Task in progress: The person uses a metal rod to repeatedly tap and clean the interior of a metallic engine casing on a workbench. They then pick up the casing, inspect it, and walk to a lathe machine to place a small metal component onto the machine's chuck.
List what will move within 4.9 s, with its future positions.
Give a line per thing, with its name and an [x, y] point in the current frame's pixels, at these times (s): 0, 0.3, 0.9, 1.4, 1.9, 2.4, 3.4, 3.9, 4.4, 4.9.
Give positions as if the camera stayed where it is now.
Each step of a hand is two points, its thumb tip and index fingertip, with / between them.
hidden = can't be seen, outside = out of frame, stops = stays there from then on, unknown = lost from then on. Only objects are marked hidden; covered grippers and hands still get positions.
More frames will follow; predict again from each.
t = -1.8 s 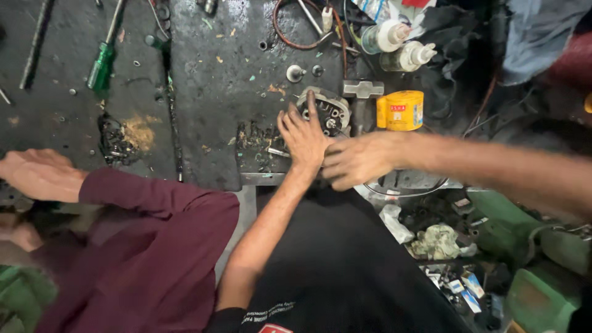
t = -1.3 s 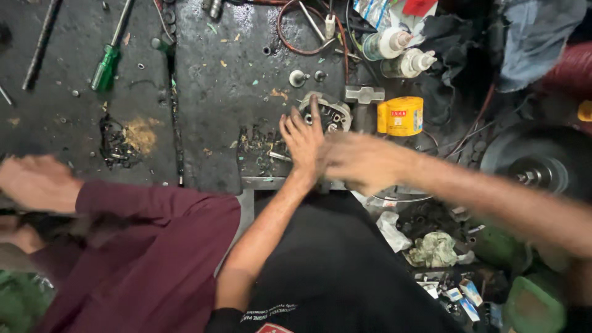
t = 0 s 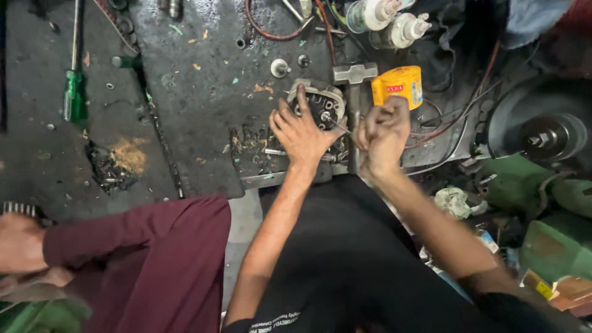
T-handle metal rod tool: [350, 133] [352, 135] [355, 138] [345, 132] [353, 134] [345, 127] [347, 126] [345, 129] [359, 135] [340, 122]
right hand: [351, 139]/[355, 132] [346, 162]/[345, 157] [353, 137]/[359, 134] [363, 175]/[362, 166] [353, 142]/[357, 140] [355, 160]/[348, 158] [352, 144]/[359, 122] [363, 166]/[347, 170] [359, 135]/[367, 129] [357, 173]/[345, 170]

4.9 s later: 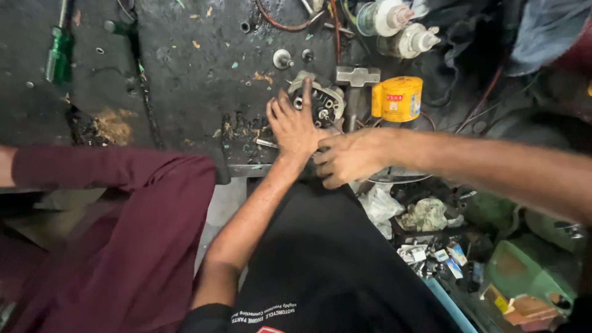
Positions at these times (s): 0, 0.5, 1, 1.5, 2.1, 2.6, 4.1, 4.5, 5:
T-handle metal rod tool: [335, 128] [349, 139] [340, 129] [341, 132] [341, 132] [342, 131] [348, 139] [341, 129] [353, 133]
left hand: [337, 125]/[305, 81] [344, 126]/[306, 82] stops
right hand: [345, 180]/[334, 176] [345, 144]/[357, 135] [352, 175]/[342, 171] [347, 155]/[349, 144] [343, 148]/[351, 127] [355, 174]/[329, 169] [352, 139]/[359, 126] [365, 172]/[338, 169] [354, 138]/[363, 126]

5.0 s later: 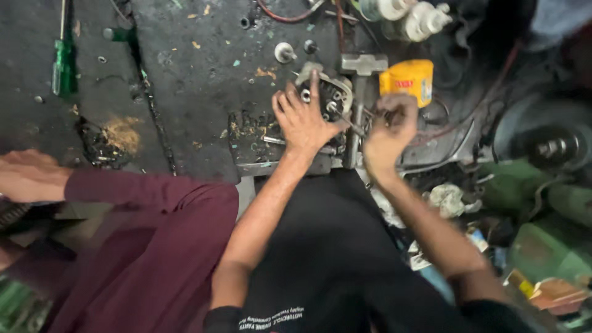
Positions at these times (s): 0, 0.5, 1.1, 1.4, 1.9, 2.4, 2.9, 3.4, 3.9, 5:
metal engine casing (cylinder head): [324, 94] [325, 98] [324, 97] [324, 102] [324, 101] [326, 95] [327, 100] [326, 97] [328, 99] [332, 111]
T-handle metal rod tool: [356, 129] [344, 125] [346, 126] [347, 126] [351, 130] [343, 125] [345, 124] [347, 123] [349, 126] [361, 150]
right hand: [357, 133]/[366, 120] [364, 167]/[345, 165] [351, 165]/[335, 156] [359, 169]/[341, 166] [355, 144]/[356, 132] [359, 167]/[347, 157] [350, 157]/[340, 145] [351, 146]/[354, 141] [356, 170]/[332, 166] [411, 140]/[434, 123]

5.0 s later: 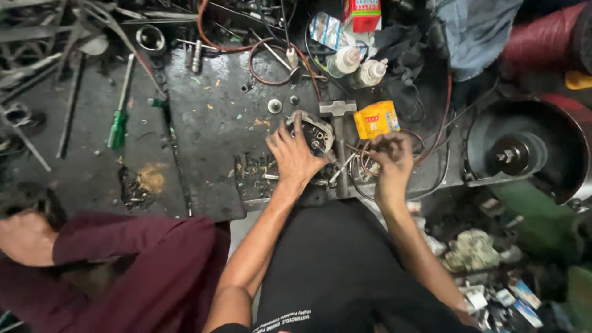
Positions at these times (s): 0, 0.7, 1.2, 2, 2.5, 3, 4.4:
metal engine casing (cylinder head): [308, 137] [323, 197] [313, 146] [308, 133] stops
T-handle metal rod tool: [337, 166] [369, 209] [342, 170] [326, 154] [327, 156] [326, 148] [330, 153]
left hand: [332, 154]/[294, 110] [315, 200]/[338, 140] [331, 167]/[305, 116] [332, 154]/[309, 110] [332, 153]/[310, 110] [332, 152]/[308, 107] [337, 151]/[303, 108]
right hand: [373, 152]/[388, 135] [411, 167]/[420, 157] [405, 171]/[405, 164] [329, 179]/[320, 176] [343, 196]/[318, 193] [330, 165]/[321, 150] [345, 165]/[331, 154]

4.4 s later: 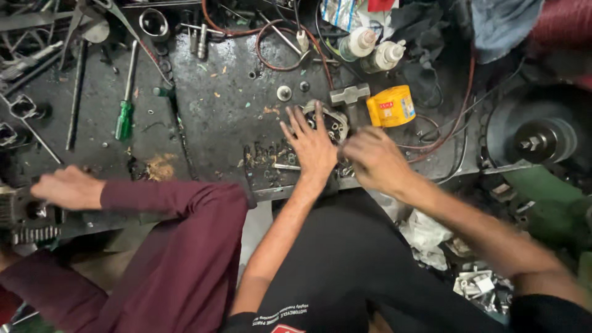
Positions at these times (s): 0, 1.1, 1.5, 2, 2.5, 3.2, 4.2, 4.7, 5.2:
T-handle metal rod tool: [344, 151] [344, 153] [345, 154] [352, 157] [345, 154] [348, 159] [353, 158] [356, 158] [358, 161]
left hand: [349, 147]/[315, 103] [351, 142]/[323, 107] [350, 142]/[325, 104] [352, 146]/[329, 106] [352, 148]/[332, 105] stops
right hand: [359, 163]/[345, 152] [361, 171]/[351, 155] [344, 172]/[337, 159] [364, 193]/[354, 177] [348, 160]/[343, 160] [350, 176]/[343, 164] [357, 165]/[351, 153] [367, 186]/[360, 173] [373, 184]/[369, 167]

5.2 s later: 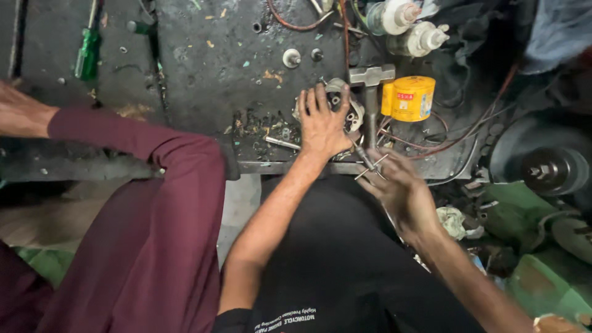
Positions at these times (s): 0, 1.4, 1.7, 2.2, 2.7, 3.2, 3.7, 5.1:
right hand: [376, 186]/[374, 166] [366, 168]/[363, 148] [390, 177]/[398, 152] [365, 163]/[363, 148] [363, 182]/[355, 167] [383, 180]/[381, 161] [361, 179]/[352, 167] [377, 183]/[372, 164]

